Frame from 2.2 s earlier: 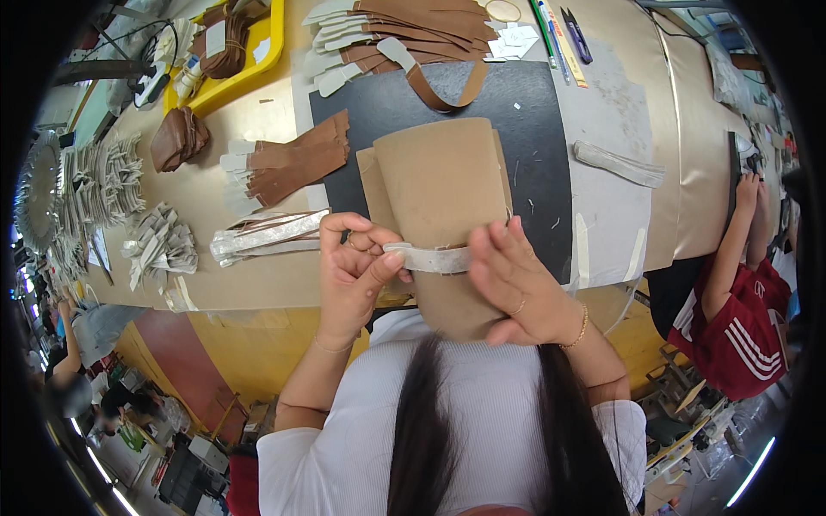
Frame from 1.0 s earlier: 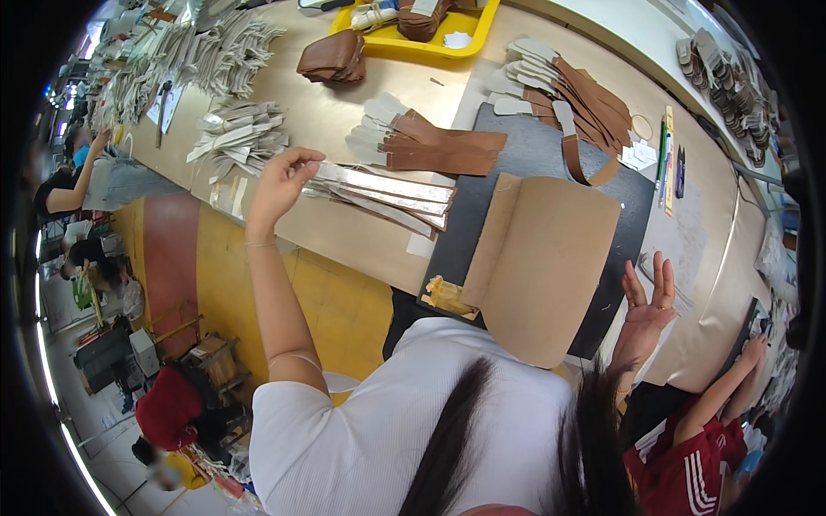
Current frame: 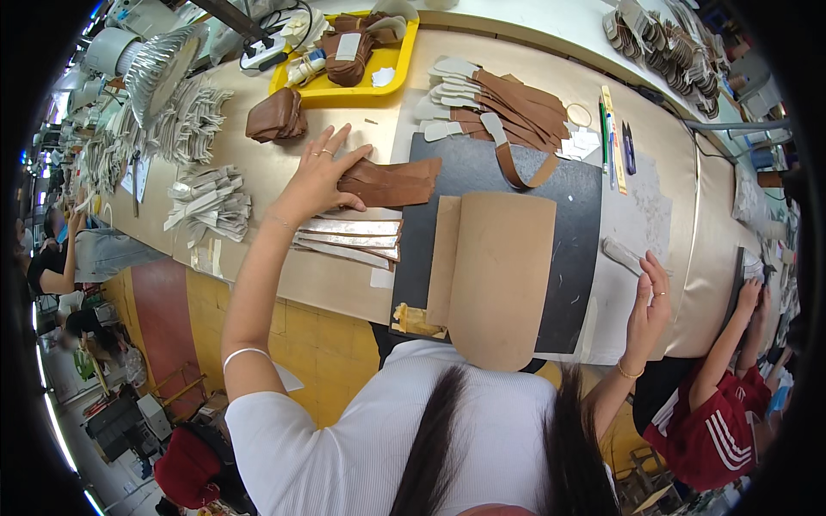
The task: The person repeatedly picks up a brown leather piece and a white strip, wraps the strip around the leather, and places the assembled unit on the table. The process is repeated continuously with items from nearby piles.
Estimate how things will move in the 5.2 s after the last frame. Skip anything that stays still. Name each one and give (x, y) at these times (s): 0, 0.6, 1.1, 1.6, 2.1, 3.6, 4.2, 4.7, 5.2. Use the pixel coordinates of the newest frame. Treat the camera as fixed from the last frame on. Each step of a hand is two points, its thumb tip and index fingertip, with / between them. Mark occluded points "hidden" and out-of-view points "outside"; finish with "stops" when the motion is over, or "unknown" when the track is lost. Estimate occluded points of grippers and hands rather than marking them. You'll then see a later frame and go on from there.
stack of brown leather pieces: (381, 182) (383, 184) (365, 149) (373, 126) (366, 129) stops
brown leather piece with grey tip: hidden hidden hidden hidden (360, 151) (344, 146) (532, 339) (504, 302) (507, 303)
white strip: hidden hidden hidden hidden hidden (629, 267) (640, 263) (683, 281) (582, 291)
left hand: (361, 210)/(368, 149) (404, 207)/(399, 163) (382, 163)/(393, 131) (367, 144)/(358, 112) (330, 168)/(316, 161) (287, 158)/(289, 150) (455, 284)/(464, 273) stops
right hand: (645, 274)/(643, 260) (636, 273)/(634, 261) (637, 276)/(634, 265) (641, 277)/(641, 266) (513, 151)/(533, 151) (632, 266)/(637, 251) (632, 265)/(637, 263) (687, 288)/(687, 282) (604, 305)/(603, 297)

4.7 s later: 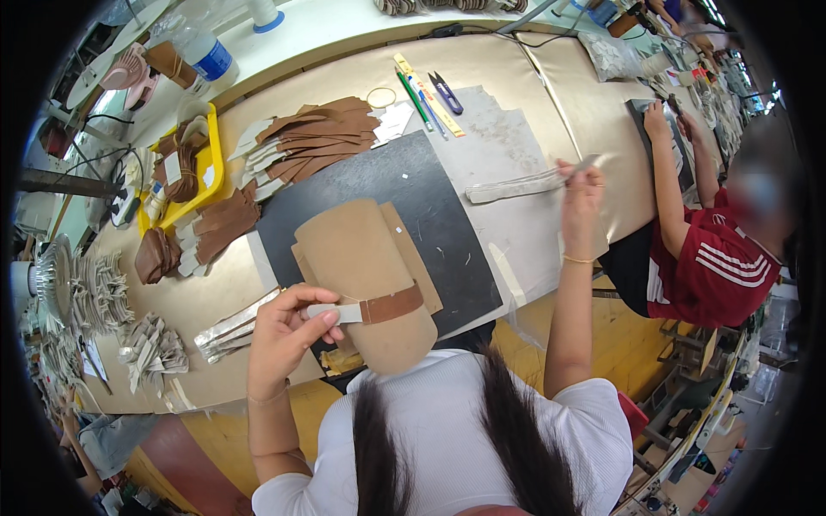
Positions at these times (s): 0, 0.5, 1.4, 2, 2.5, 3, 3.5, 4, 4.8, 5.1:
brown leather piece with grey tip: (385, 307) (377, 310) (354, 313) (371, 303) (368, 304) (372, 304) stops
white strip: (574, 170) (435, 258) (352, 320) (371, 315) (366, 315) (374, 314) (377, 315) stops
left hand: (331, 314)/(333, 298) (333, 315)/(336, 300) (342, 330)/(344, 304) (336, 323)/(332, 297) (333, 317)/(324, 298) (336, 316)/(316, 295) (307, 330)/(286, 310) (316, 321)/(295, 303) stops
right hand: (581, 173)/(580, 168) (462, 257)/(459, 250) (363, 318)/(371, 310) (390, 313)/(404, 301) (382, 310)/(399, 302) (398, 311)/(431, 293) (414, 293)/(431, 293) (408, 293)/(424, 292) (412, 298)/(409, 283) (441, 304)/(427, 255)

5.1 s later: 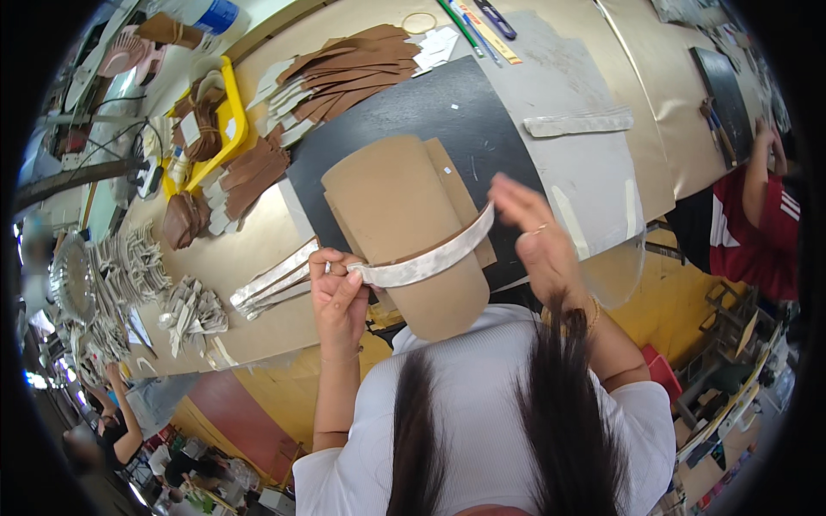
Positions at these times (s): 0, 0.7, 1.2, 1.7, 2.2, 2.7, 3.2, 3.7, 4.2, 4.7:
brown leather piece with grey tip: (426, 254) (415, 253) (406, 252) (415, 244) (281, 288) (268, 294) stops
white strip: (430, 263) (363, 272) (407, 263) (419, 254) (287, 292) (268, 289) stops
brown leather piece with grey tip: hidden hidden hidden hidden hidden hidden hidden (252, 162) (261, 187) (406, 310)
white strip: hidden hidden hidden hidden hidden (580, 122) (574, 125) (658, 105) (686, 102) (660, 102)
left hand: (357, 274)/(335, 253) (343, 282)/(316, 258) (361, 275)/(330, 254) (357, 275)/(329, 247) (246, 308)/(242, 302) (244, 241)/(235, 234) (264, 94)/(256, 92) (219, 177)/(217, 179) (221, 222)/(217, 224) (269, 342)/(261, 309)
right hand: (502, 262)/(486, 199) (428, 346)/(377, 288) (467, 327)/(424, 229) (519, 199)/(484, 154) (567, 126)/(563, 108) (562, 131)/(562, 121) (579, 131)/(576, 122) (655, 117)/(660, 104) (679, 115)/(686, 96) (656, 100)/(659, 73)

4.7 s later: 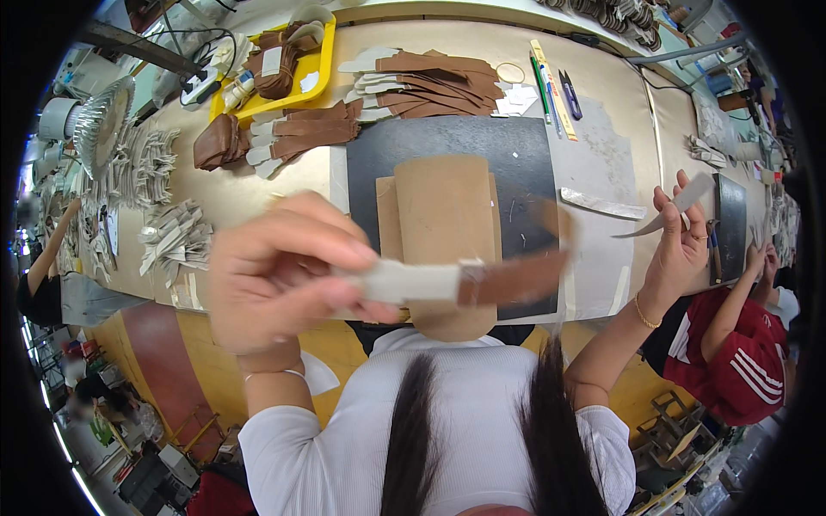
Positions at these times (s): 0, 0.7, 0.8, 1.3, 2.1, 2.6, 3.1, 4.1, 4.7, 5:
brown leather piece with grey tip: (503, 280) (457, 259) (456, 259) (451, 255) (455, 263) (454, 264) (444, 266) (414, 270) stops
white strip: (675, 206) (453, 272) (454, 270) (460, 268) (457, 274) (443, 277) (429, 278) (420, 282) (409, 279) (412, 280)
left hand: (345, 275)/(361, 239) (393, 235)/(424, 247) (395, 235)/(427, 249) (420, 261)/(429, 247) (415, 263)/(418, 247) (395, 259)/(378, 236) (373, 260)/(355, 234) (371, 256)/(355, 224) stops
right hand: (673, 204)/(682, 185) (460, 273)/(476, 279) (459, 270)/(475, 277) (458, 264)/(476, 276) (465, 268)/(482, 269) (482, 276)/(501, 273) (502, 264)/(516, 265) (495, 257)/(491, 262) (481, 254)/(484, 249) (484, 268)/(487, 245)

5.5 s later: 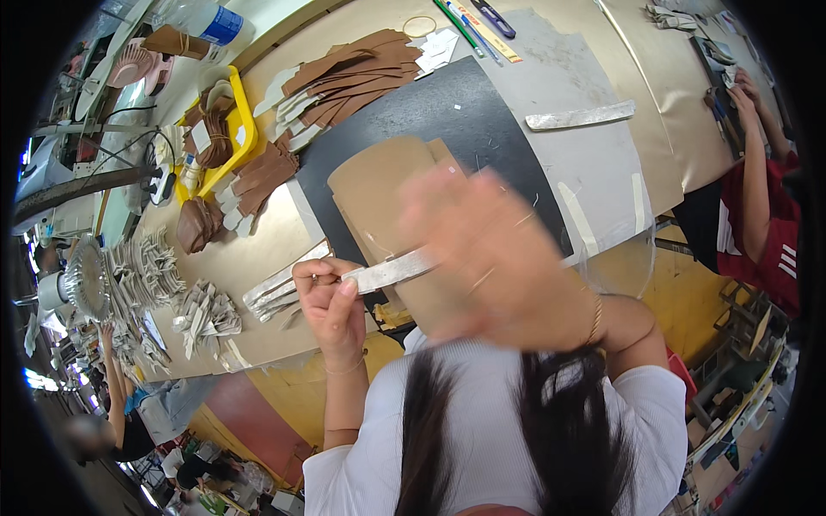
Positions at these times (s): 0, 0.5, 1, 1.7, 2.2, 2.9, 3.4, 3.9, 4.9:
brown leather piece with grey tip: (394, 259) (424, 248) (361, 280) (284, 310) stops
white strip: (394, 270) (425, 259) (362, 289) (284, 315) stops
brown leather piece with grey tip: hidden hidden hidden hidden (274, 186) (268, 190) (343, 293) (437, 243) (424, 253)
white strip: hidden hidden hidden (576, 119) (650, 112) (665, 81) (633, 89) (446, 259) (404, 273)
left hand: (346, 285)/(319, 265) (366, 271)/(338, 251) (288, 309)/(285, 296) (251, 290)/(245, 281) (239, 203)/(228, 204) (231, 220)/(221, 220) (225, 313)/(220, 291) (359, 262)/(379, 251) (382, 279)/(388, 256)
right hand: (439, 314)/(428, 201) (482, 302)/(464, 201) (564, 132)/(554, 106) (585, 124)/(580, 116) (658, 104)/(659, 102) (665, 92)/(666, 81) (639, 96)/(634, 79) (462, 245)/(474, 244) (414, 268)/(431, 256)

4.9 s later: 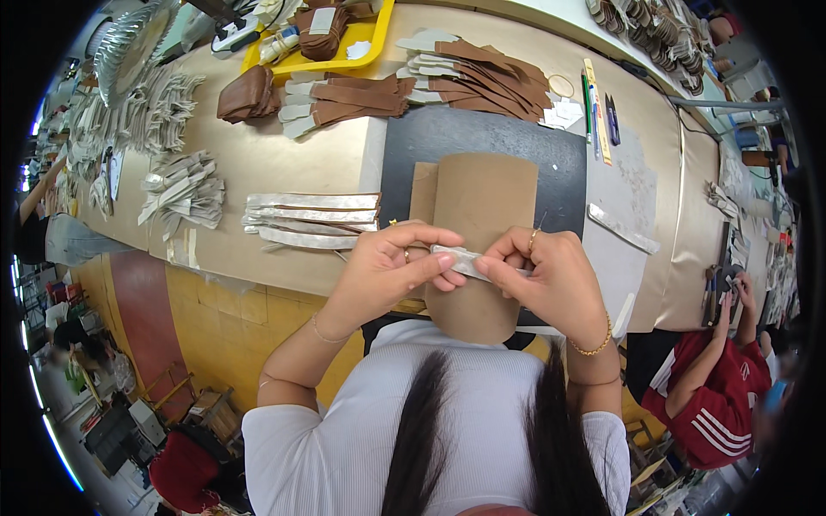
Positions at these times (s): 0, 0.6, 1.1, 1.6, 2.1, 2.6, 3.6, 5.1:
brown leather piece with grey tip: (470, 255) (477, 254) (474, 257) (464, 259) (455, 260) (454, 276) (472, 254) hidden
left hand: (448, 258)/(457, 241) (436, 245)/(443, 231) (432, 246)/(424, 213) (415, 242)/(408, 207) (405, 242)/(392, 205) (404, 248)/(394, 209) (434, 248)/(418, 207) (297, 101)/(287, 95)
right hand: (485, 264)/(495, 263) (506, 269)/(515, 266) (502, 268)/(523, 269) (517, 272)/(522, 270) (522, 258)/(516, 251) (515, 264)/(514, 250) (523, 335)/(534, 244) (629, 237)/(632, 221)

